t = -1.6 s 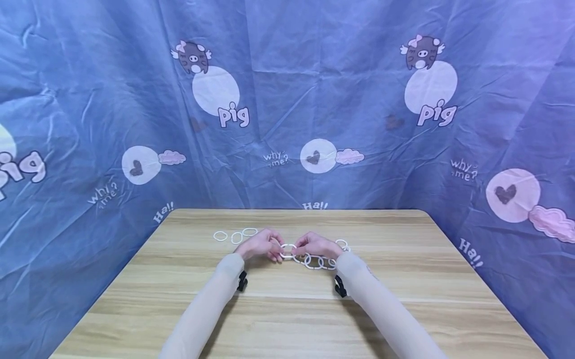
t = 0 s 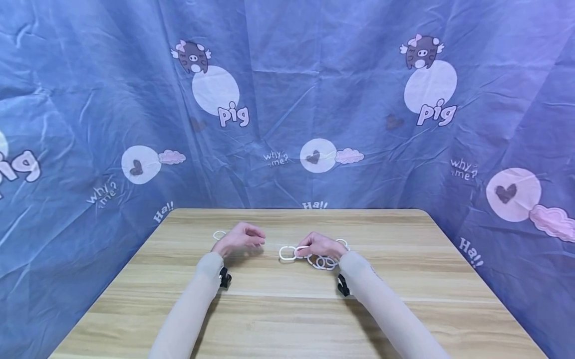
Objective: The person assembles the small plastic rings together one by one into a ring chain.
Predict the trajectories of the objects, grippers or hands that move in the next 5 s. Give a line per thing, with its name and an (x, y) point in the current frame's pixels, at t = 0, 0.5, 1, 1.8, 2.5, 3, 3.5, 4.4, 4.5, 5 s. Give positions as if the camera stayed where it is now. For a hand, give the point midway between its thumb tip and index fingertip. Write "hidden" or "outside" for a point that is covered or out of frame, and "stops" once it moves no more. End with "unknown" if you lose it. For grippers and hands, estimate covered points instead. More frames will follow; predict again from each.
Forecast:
small white plastic ring: (236, 237) (236, 237) (236, 240) (237, 242) (236, 241) (241, 250) (248, 250) (264, 251) stops
left hand: (268, 242) (248, 237) (243, 244) (245, 246) (244, 252) (250, 247) (259, 247) (271, 250) (273, 249) (278, 246)

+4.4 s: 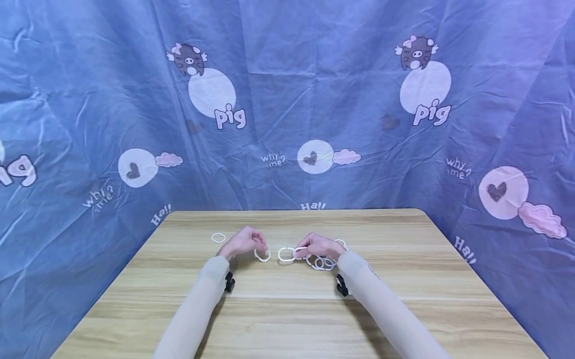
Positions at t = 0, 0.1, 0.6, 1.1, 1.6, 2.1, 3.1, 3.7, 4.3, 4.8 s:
small white plastic ring: (262, 253) (265, 253) (265, 250) (272, 244) (276, 245) (280, 246) (283, 250) (276, 249) (276, 246) (272, 246)
left hand: (270, 251) (271, 250) (276, 248) (278, 245) (282, 241) (288, 242) (292, 245) (283, 246) (280, 243) (278, 243)
right hand: (299, 259) (300, 259) (299, 259) (300, 259) (300, 260) (299, 260) (300, 261) (301, 259) (291, 255) (280, 255)

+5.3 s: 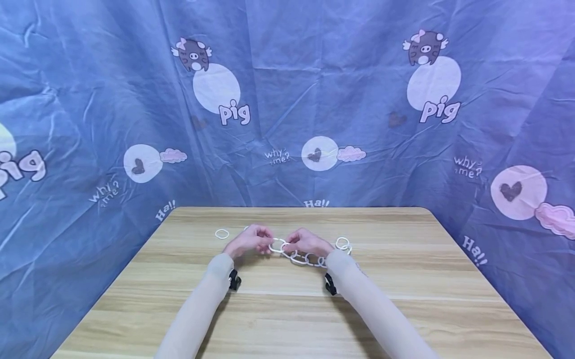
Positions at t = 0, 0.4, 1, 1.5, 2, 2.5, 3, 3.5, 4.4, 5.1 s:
small white plastic ring: hidden hidden (251, 229) (251, 231) (252, 236) (250, 236) (250, 234) (262, 238) (271, 240) (272, 241)
left hand: (279, 244) (270, 234) (254, 229) (253, 237) (255, 238) (253, 240) (254, 242) (266, 239) (275, 237) (278, 236)

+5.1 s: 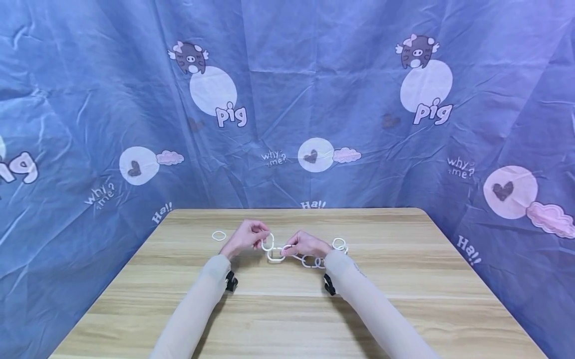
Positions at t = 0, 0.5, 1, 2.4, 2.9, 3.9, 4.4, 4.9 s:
white plastic ring chain: (309, 261) (309, 261) (309, 262) (297, 262) stops
small white plastic ring: (268, 241) (271, 248) (271, 254) (259, 245) (259, 248) (255, 253) stops
left hand: (274, 236) (277, 244) (279, 248) (262, 241) (258, 247) (224, 241) (218, 242) (221, 246)
right hand: (287, 258) (288, 259) (288, 259) (270, 251) (269, 252) (265, 255) stops

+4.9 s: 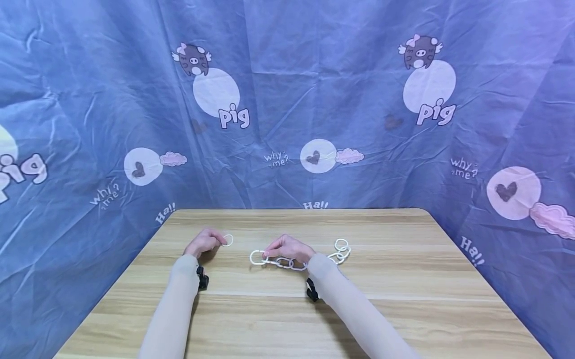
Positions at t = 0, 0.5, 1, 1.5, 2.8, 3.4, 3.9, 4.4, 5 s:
small white plastic ring: (226, 239) (227, 241) (225, 243) (228, 246) (253, 242) (255, 235) (255, 235) (259, 241) (261, 241)
left hand: (224, 247) (232, 242) (230, 246) (233, 242) (259, 236) (260, 230) (263, 232) (266, 237) (266, 237)

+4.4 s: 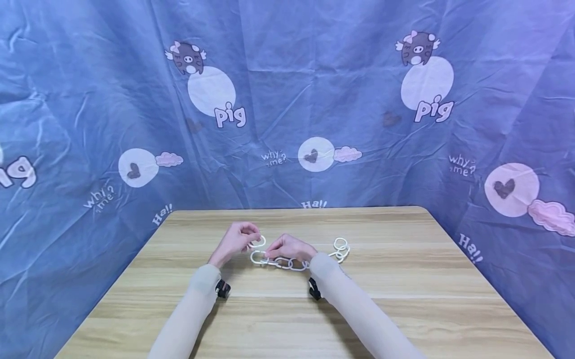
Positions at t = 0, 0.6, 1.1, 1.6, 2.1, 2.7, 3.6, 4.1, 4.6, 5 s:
white plastic ring chain: (297, 264) (297, 264) (298, 265) (297, 265) (297, 266) (297, 264) (296, 264) (297, 264) (297, 258) (297, 252)
small white plastic ring: (272, 262) (272, 262) (272, 263) (271, 264) (271, 264) (272, 263) (269, 261) (270, 261) (268, 255) (266, 252)
small white plastic ring: (257, 241) (259, 241) (257, 248) (255, 249) (254, 251) (247, 251) (243, 251) (244, 250) (241, 249) (239, 246)
left hand: (264, 237) (264, 237) (265, 245) (263, 245) (263, 248) (254, 249) (246, 251) (247, 251) (243, 250) (240, 247)
right hand: (269, 259) (269, 260) (270, 260) (269, 261) (269, 260) (269, 261) (285, 254) (297, 268) (320, 265) (337, 258)

